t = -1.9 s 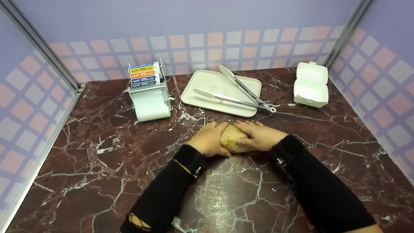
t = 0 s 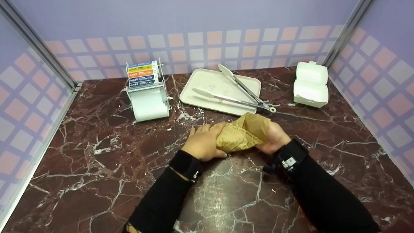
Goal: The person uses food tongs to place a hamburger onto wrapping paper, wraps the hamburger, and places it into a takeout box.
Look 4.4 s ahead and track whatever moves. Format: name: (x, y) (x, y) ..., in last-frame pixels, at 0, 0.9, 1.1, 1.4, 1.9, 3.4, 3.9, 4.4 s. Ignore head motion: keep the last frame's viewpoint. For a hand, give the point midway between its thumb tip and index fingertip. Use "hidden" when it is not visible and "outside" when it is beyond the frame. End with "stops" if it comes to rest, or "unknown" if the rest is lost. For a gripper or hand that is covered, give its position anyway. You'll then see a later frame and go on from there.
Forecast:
hamburger wrapped in yellow-brown paper: (237, 137) (231, 137) (231, 137) (229, 136) (222, 136) (216, 140) stops
right hand: (247, 115) (233, 124) (235, 125) (233, 124) (224, 129) (214, 133) (211, 136) (212, 136)

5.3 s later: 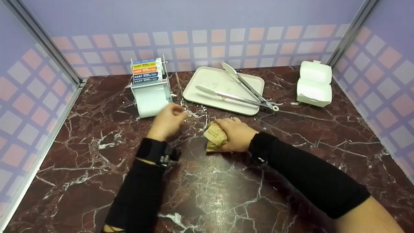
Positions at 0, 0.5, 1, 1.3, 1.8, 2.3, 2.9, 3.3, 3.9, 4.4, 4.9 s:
left hand: (183, 109) (150, 102) (135, 97) (138, 97) (140, 100) (141, 101) (140, 103) (142, 106) (140, 107) (127, 89) (130, 84)

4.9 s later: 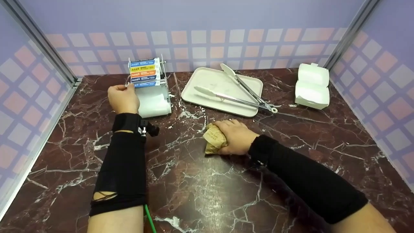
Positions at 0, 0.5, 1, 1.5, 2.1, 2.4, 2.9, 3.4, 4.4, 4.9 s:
blue label sticker: (144, 84) (144, 84) (144, 84) (147, 83) (188, 109) (203, 120) (208, 127) (209, 130) (216, 132) (216, 132)
left hand: (127, 84) (128, 84) (131, 82) (132, 82) (173, 103) (188, 114) (195, 123) (195, 128) (203, 129) (206, 126)

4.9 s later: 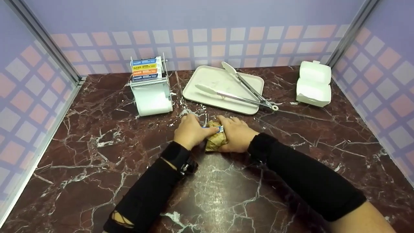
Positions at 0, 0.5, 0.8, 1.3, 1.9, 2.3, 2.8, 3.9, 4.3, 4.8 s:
left hand: (206, 123) (211, 120) (211, 122) (206, 125) (207, 130) (209, 128) (215, 124) (213, 119) (220, 127) (219, 128)

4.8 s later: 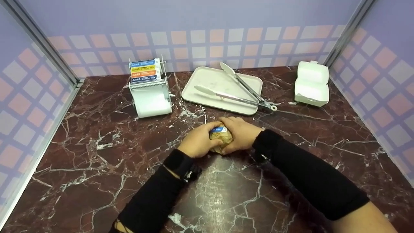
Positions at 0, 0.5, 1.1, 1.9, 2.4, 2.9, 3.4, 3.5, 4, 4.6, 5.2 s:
hamburger wrapped in yellow-brown paper: (221, 138) (227, 135) (227, 135) (231, 135) (218, 133) (167, 130) (157, 129) (157, 130) (159, 130) (163, 122) (216, 126)
white clamshell takeout box: (312, 83) (312, 83) (312, 83) (312, 85) (314, 83) (277, 76) (227, 119) (223, 122) (219, 128) stops
blue label sticker: (219, 129) (218, 130) (218, 129) (223, 130) (213, 131) (160, 127) (150, 126) (149, 126) (150, 126) (155, 119) (207, 122)
left hand: (219, 129) (219, 129) (220, 129) (227, 131) (218, 132) (168, 127) (156, 127) (156, 126) (155, 127) (163, 120) (214, 125)
right hand: (218, 131) (262, 96) (301, 92) (302, 102) (303, 95) (270, 106) (226, 148) (222, 152) (213, 158) (240, 119) (243, 119)

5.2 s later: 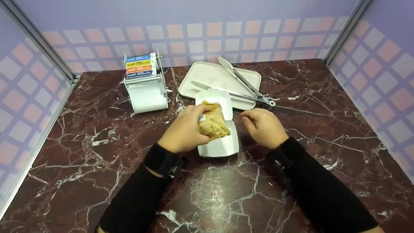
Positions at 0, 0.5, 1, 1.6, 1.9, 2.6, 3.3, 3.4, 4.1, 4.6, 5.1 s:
hamburger wrapped in yellow-brown paper: (212, 122) (223, 130) (222, 137) (221, 137) (217, 136) (216, 136) (219, 137) (219, 137) (219, 136) (218, 135) (214, 134)
blue label sticker: (202, 118) (218, 125) (216, 131) (216, 131) (211, 131) (211, 131) (214, 131) (214, 131) (214, 132) (211, 131) (207, 126)
left hand: (209, 121) (223, 129) (221, 134) (221, 134) (211, 133) (211, 135) (217, 132) (217, 132) (217, 132) (215, 131) (204, 131)
right hand: (239, 115) (235, 118) (226, 128) (226, 135) (226, 135) (219, 133) (218, 123) (221, 111) (227, 91) (229, 90) (224, 103)

